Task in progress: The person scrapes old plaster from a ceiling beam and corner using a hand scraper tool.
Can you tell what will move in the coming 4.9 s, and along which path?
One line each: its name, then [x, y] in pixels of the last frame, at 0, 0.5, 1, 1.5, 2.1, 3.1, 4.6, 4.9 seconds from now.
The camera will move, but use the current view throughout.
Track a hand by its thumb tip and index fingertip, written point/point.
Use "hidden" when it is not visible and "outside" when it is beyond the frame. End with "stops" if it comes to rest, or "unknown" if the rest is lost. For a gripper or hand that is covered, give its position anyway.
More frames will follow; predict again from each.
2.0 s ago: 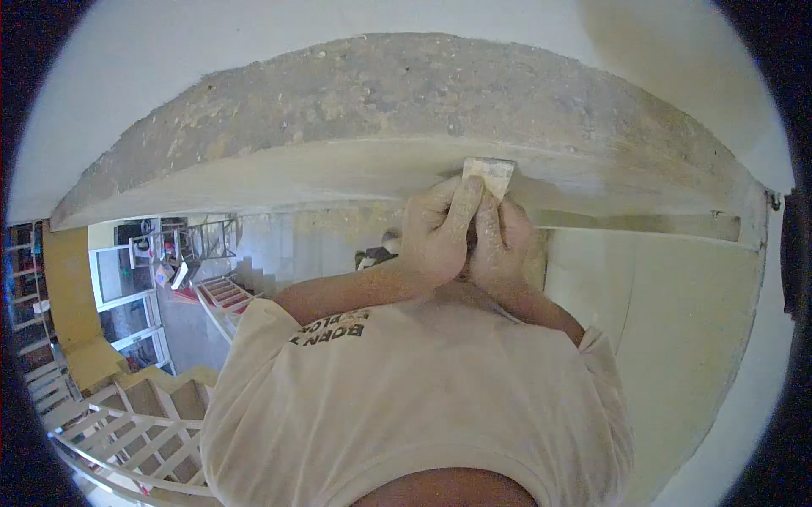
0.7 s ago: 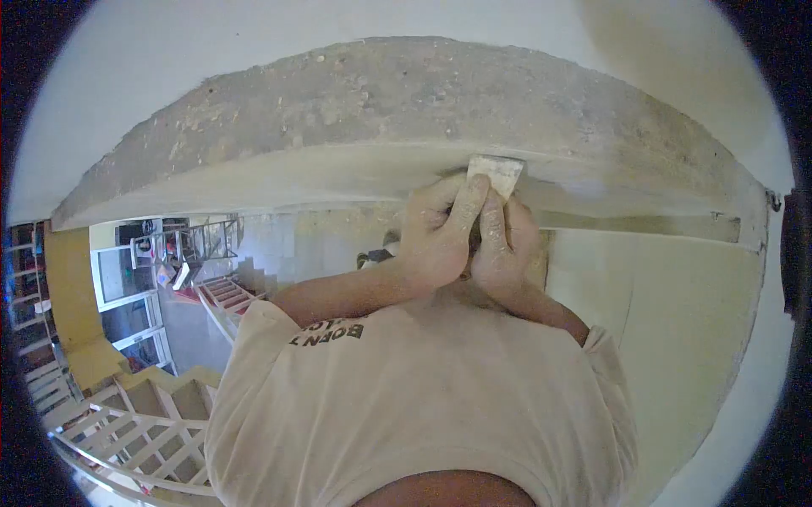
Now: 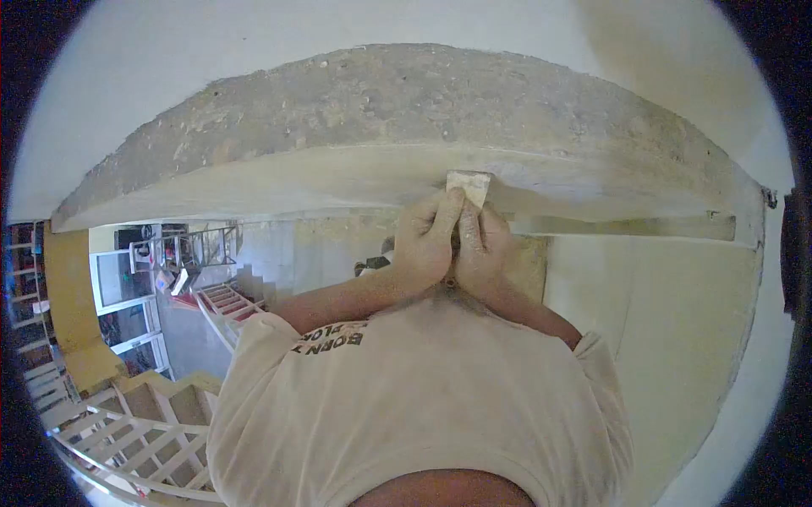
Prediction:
plaster-covered hand scraper: [466, 198] [459, 197] [463, 197] [464, 196] [469, 196] [437, 225] [381, 214] [378, 214]
left hand: [458, 192]/[469, 214] [449, 188]/[462, 213] [455, 189]/[467, 213] [457, 187]/[468, 209] [458, 182]/[465, 210] [426, 207]/[444, 214] [374, 209]/[389, 222] [369, 205]/[382, 221]
right hand: [463, 206]/[455, 204] [456, 202]/[447, 198] [460, 203]/[451, 197] [457, 204]/[452, 203] [466, 202]/[457, 197] [437, 228]/[425, 229] [380, 223]/[375, 216] [376, 222]/[373, 217]

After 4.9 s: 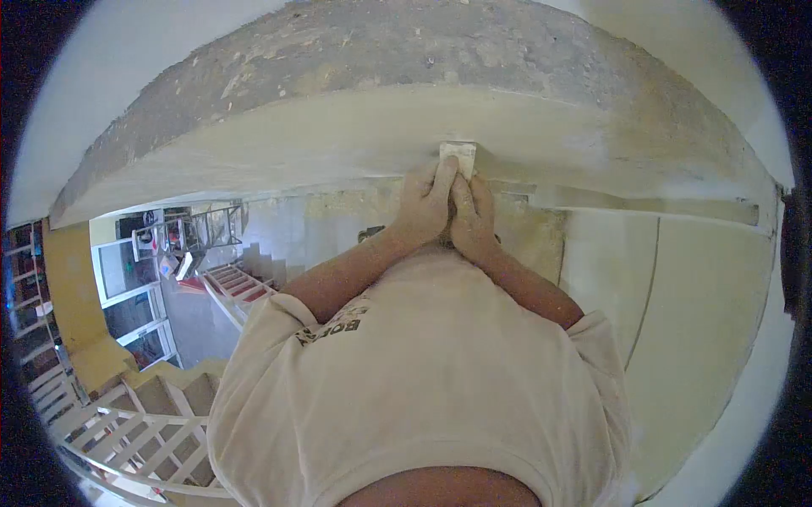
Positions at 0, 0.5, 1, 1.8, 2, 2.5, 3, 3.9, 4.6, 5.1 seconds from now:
plaster-covered hand scraper: [457, 171] [449, 166] [452, 164] [450, 163] [465, 159] [478, 167] [481, 168] [445, 186] [434, 171] [437, 171]
left hand: [451, 161]/[459, 179] [444, 156]/[449, 178] [447, 153]/[453, 173] [449, 150]/[458, 169] [455, 151]/[468, 170] [475, 157]/[482, 173] [479, 157]/[480, 177] [397, 157]/[418, 155] [426, 167]/[442, 179] [430, 162]/[451, 174]
right hand: [456, 180]/[447, 175] [448, 173]/[439, 174] [449, 171]/[439, 172] [448, 173]/[440, 177] [455, 181]/[447, 181] [475, 176]/[464, 180] [479, 177]/[467, 179] [437, 204]/[433, 191] [428, 189]/[419, 185] [429, 185]/[424, 183]

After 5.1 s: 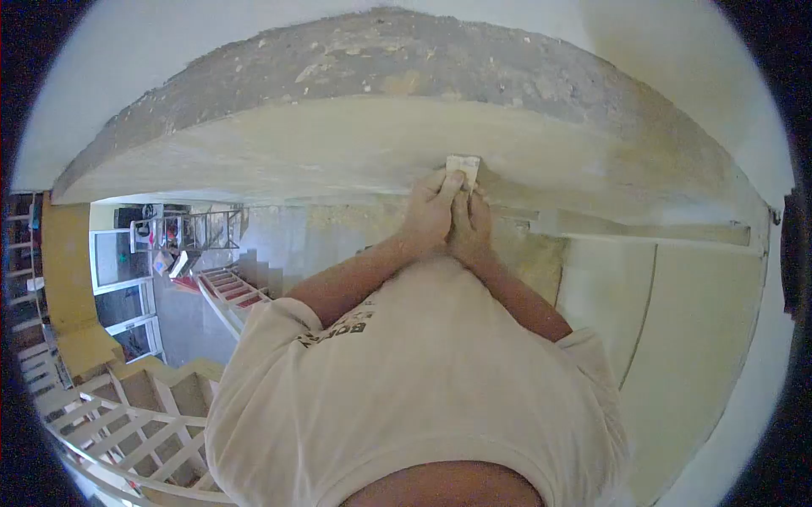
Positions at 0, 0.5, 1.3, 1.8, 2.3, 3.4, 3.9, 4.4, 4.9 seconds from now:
plaster-covered hand scraper: [462, 181] [467, 177] [463, 181] [469, 179] [463, 184] [458, 184] [465, 187] [482, 199] [519, 212]
left hand: [459, 171]/[474, 184] [466, 168]/[478, 180] [460, 177]/[470, 189] [463, 176]/[472, 193] [460, 176]/[467, 193] [459, 173]/[471, 189] [465, 176]/[475, 191] [477, 185]/[485, 192] [470, 186]/[472, 183]
right hand: [454, 193]/[448, 192] [461, 188]/[456, 190] [455, 192]/[450, 201] [451, 203]/[449, 192] [458, 191]/[451, 191] [452, 194]/[447, 195] [458, 195]/[453, 200] [473, 213]/[472, 211] [511, 235]/[513, 220]

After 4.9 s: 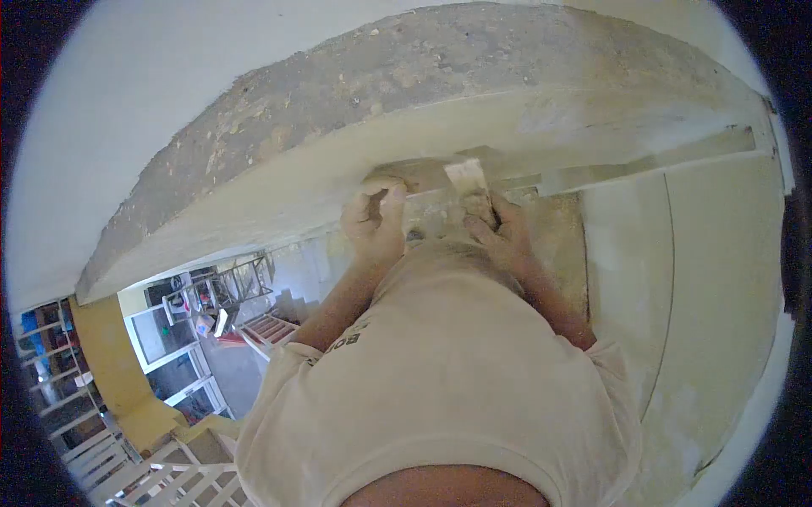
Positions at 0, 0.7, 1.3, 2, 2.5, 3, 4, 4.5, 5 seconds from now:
plaster-covered hand scraper: [472, 191] [456, 159] [431, 159] [448, 169] [450, 160] [455, 173] [448, 169] [454, 160] [448, 167]
left hand: [399, 188]/[400, 185] [371, 207]/[370, 205] [384, 241]/[383, 238] [458, 184]/[479, 161] [461, 176]/[470, 160] [469, 183]/[480, 167] [461, 184]/[474, 169] [465, 181]/[478, 165] [462, 184]/[473, 170]
right hand: [468, 218]/[470, 201] [451, 203]/[461, 158] [425, 206]/[445, 160] [448, 217]/[453, 184] [453, 218]/[463, 189] [459, 228]/[471, 203] [450, 228]/[461, 205] [454, 222]/[467, 193] [450, 224]/[461, 197]

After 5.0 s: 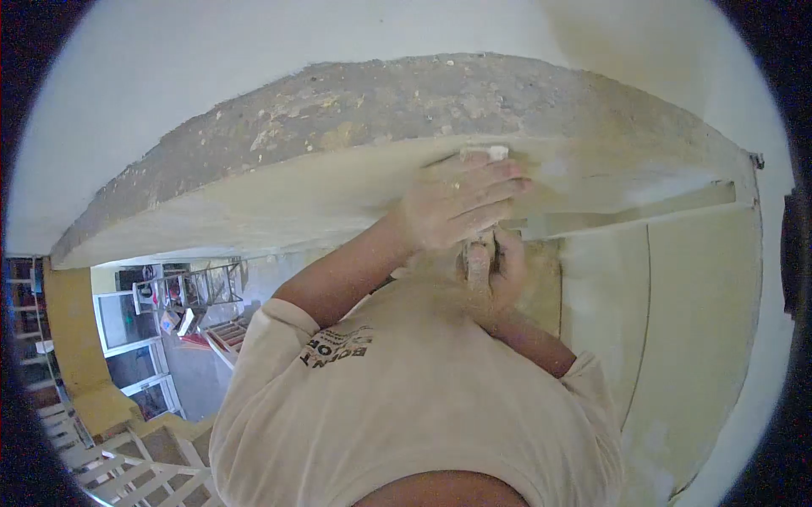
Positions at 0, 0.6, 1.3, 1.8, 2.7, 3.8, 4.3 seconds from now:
plaster-covered hand scraper: [481, 198] [477, 187] [465, 198] [463, 198] [489, 198] [459, 196] [451, 196]
left hand: [494, 213]/[505, 203] [496, 215]/[502, 199] [478, 216]/[490, 202] [476, 213]/[486, 200] [503, 212]/[514, 200] [467, 213]/[479, 202] [455, 218]/[467, 205]
right hand: [473, 247]/[483, 226] [471, 248]/[482, 222] [462, 249]/[475, 225] [454, 253]/[468, 230] [480, 248]/[492, 228] [444, 252]/[461, 233] [437, 253]/[453, 231]

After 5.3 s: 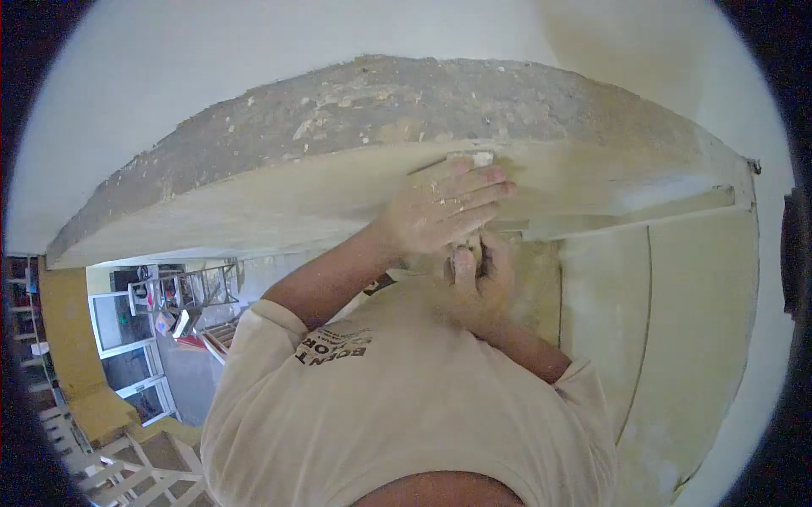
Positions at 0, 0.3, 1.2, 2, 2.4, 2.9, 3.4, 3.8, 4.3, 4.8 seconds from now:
plaster-covered hand scraper: [467, 205] [459, 205] [437, 209] [436, 211] [437, 197] [436, 208] [459, 191] [468, 207] [459, 204] [457, 199]
left hand: [475, 217]/[493, 204] [462, 217]/[479, 204] [441, 229]/[461, 206] [434, 221]/[461, 202] [430, 223]/[458, 202] [432, 226]/[462, 204] [454, 217]/[478, 200] [473, 223]/[494, 206] [464, 217]/[482, 203] [458, 224]/[483, 206]
right hand: [455, 255]/[469, 234] [447, 256]/[461, 237] [424, 261]/[441, 239] [419, 259]/[435, 239] [422, 256]/[432, 236] [422, 252]/[435, 229] [443, 256]/[454, 234] [458, 258]/[468, 237] [449, 260]/[463, 240] [448, 262]/[457, 239]

